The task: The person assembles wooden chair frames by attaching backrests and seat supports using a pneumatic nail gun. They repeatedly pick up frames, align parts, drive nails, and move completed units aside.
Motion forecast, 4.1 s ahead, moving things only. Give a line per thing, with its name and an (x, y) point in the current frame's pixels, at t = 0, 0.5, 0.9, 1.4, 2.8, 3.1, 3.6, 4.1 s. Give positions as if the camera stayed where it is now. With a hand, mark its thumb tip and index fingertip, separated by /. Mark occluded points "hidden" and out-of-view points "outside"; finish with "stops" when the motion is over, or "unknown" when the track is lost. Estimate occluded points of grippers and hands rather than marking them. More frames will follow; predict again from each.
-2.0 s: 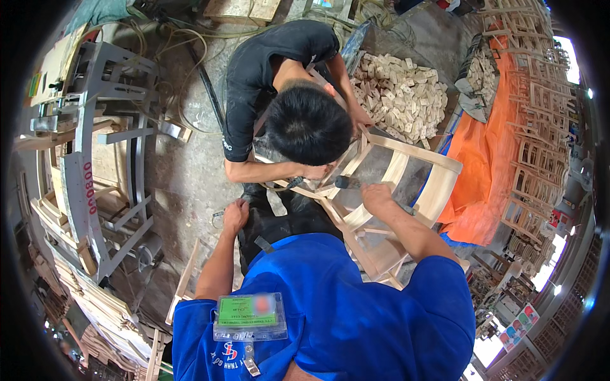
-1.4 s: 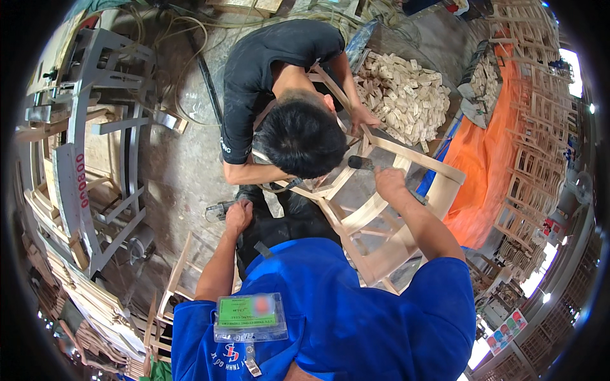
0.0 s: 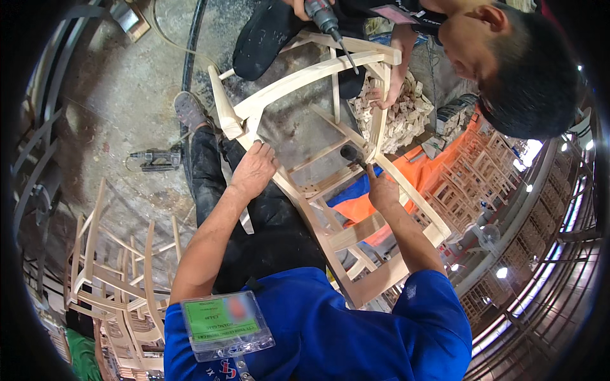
black rubber mallet: (358, 158) (340, 150) (365, 152) (367, 158) (354, 153) (351, 158) (284, 224) (294, 212)
wooden chair frame: (329, 171) (330, 173) (334, 178) (337, 176) (332, 175) (332, 177) (342, 181) (342, 181)
left hand: (268, 169)/(267, 166) (269, 171)/(274, 164) (273, 173)/(271, 172) (269, 173)/(267, 171) (272, 175)/(270, 172) (273, 178)/(274, 172) (166, 216)/(156, 210) (130, 218)/(126, 207)
right hand: (376, 186)/(370, 163) (370, 183)/(360, 158) (385, 173)/(379, 153) (388, 184)/(381, 162) (381, 181)/(373, 163) (372, 189)/(368, 172) (296, 252)/(298, 230) (287, 235)/(296, 211)

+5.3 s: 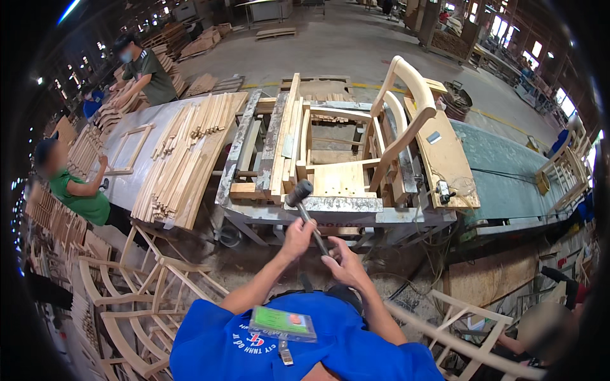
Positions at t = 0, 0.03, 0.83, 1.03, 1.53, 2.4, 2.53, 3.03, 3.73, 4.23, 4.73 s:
black rubber mallet: (303, 206) (292, 199) (262, 149) stops
left hand: (313, 220)/(314, 226) (304, 211)/(305, 217) (268, 154)/(260, 155) (268, 155)/(259, 153) (283, 163)/(265, 161) (305, 207)/(298, 204) (310, 206)/(304, 204) (325, 167)/(320, 162) (338, 171)/(333, 163) (335, 173)/(328, 171) (334, 170)/(327, 170)
right hand: (325, 259)/(331, 242) (332, 260)/(337, 245) (363, 288)/(368, 287) (383, 267)/(381, 268) (461, 200)/(456, 204) (446, 208)/(443, 211) (431, 224)/(429, 226) (453, 134)/(453, 133) (405, 154)/(412, 155) (450, 193)/(453, 201) (445, 196)/(446, 203)

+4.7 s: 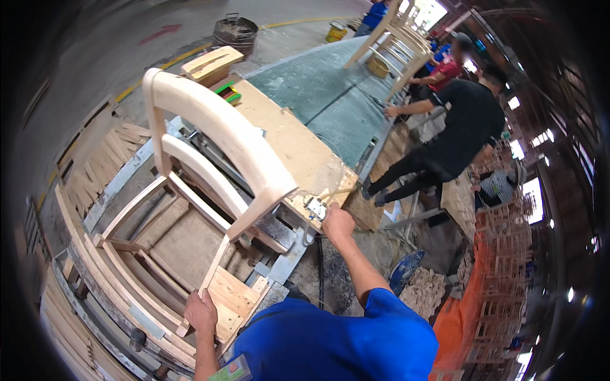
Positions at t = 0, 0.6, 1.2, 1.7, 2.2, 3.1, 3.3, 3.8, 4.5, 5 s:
black rubber mallet: (143, 343) (143, 343) (143, 343) (143, 343) (143, 343) (143, 343) (143, 343) (144, 342) (174, 323) outside
wooden chair frame: (195, 205) (195, 205) (190, 220) (189, 217) (193, 219) (192, 217) (187, 221) (183, 217) stops
left hand: (204, 291)/(197, 292) (203, 297)/(191, 301) (179, 289)/(188, 295) (193, 300)/(196, 302) (213, 298)/(192, 291) (215, 296)/(198, 295) (206, 303)/(186, 297) (150, 344)/(148, 353) (187, 327)/(191, 320) (239, 364)/(238, 360)
right hand: (326, 208)/(331, 210) (230, 206)/(238, 193) (251, 198)/(261, 196) (252, 200)/(259, 197) (336, 207)/(346, 204) (338, 200)/(339, 201) (339, 205)/(343, 201) (222, 290)/(214, 285) (208, 323)/(219, 323) unknown

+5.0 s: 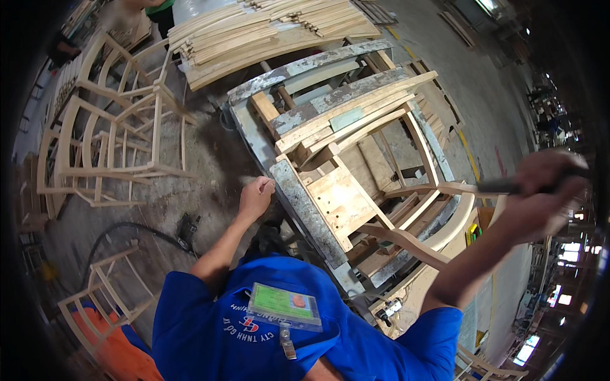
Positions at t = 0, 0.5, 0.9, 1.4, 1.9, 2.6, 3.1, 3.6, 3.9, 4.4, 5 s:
black rubber mallet: (519, 187) (527, 99) (547, 113) (438, 74) (347, 90) (353, 97) hidden hidden hidden (351, 91) (351, 91)
left hand: (272, 182)/(271, 183) (287, 178)/(284, 175) (317, 158)/(314, 138) (340, 137)/(337, 123) (347, 102)/(338, 95) (343, 114)/(344, 95) (378, 186)/(386, 174) (336, 278)/(342, 275) (284, 268)/(288, 263) (207, 226)/(205, 224) (198, 273)/(198, 271)
right hand: (568, 176)/(540, 164) (487, 147)/(461, 153) (590, 132)/(572, 120) (410, 108)/(398, 118) (358, 225)/(357, 224) (318, 278)/(315, 278) (266, 286)/(262, 280) (209, 281)/(207, 279) (214, 310)/(212, 307) (292, 309)/(288, 312) (273, 300)/(273, 302)

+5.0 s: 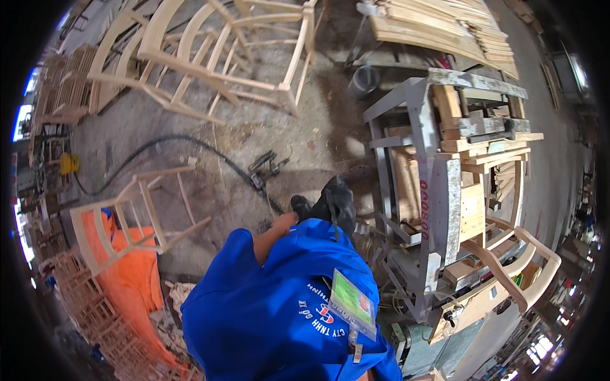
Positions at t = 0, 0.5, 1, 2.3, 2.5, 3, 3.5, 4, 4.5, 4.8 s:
pneumatic nail gun: (266, 169) (266, 169) hidden (259, 186) (262, 229) (393, 325) (490, 301) (526, 288) (539, 277) (551, 265)
left hand: (302, 222)/(299, 220) (282, 184)/(275, 182) (344, 131)/(337, 123) (340, 178)/(352, 170) (351, 198)/(357, 191) (460, 224)/(467, 221) (461, 226)/(470, 223) (461, 225)/(470, 220) (460, 223)/(465, 221) (466, 228)/(468, 224)
right hand: (365, 273)/(363, 275) (350, 275)/(349, 273) (260, 210)/(261, 207) (262, 182)/(257, 182) (257, 216)/(255, 221) (367, 316)/(367, 316) (468, 295)/(467, 293) (512, 283)/(511, 277) (526, 279)/(521, 273) (542, 279)/(533, 272)

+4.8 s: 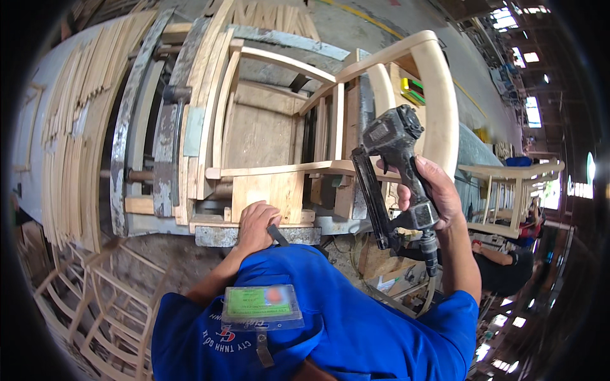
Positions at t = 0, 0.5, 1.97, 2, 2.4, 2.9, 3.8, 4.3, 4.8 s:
pneumatic nail gun: (396, 171) (351, 137) (324, 128) (316, 127) (338, 101) (337, 99) (271, 65) (273, 64) (274, 123)
left hand: (280, 220)/(278, 212) (349, 160)/(362, 175) (297, 129)/(327, 145) (288, 121)/(318, 134) (306, 102)/(316, 108) (310, 101)/(320, 106) (246, 77)/(261, 74) (247, 75)/(265, 72) (250, 135)/(267, 139)
right hand: (418, 159)/(393, 163) (347, 111)/(346, 130) (326, 128)/(329, 128) (326, 128)/(327, 123) (334, 117)/(325, 99) (337, 113)/(331, 100) (275, 85)/(265, 77) (276, 81)/(264, 72) (268, 102)/(264, 113)

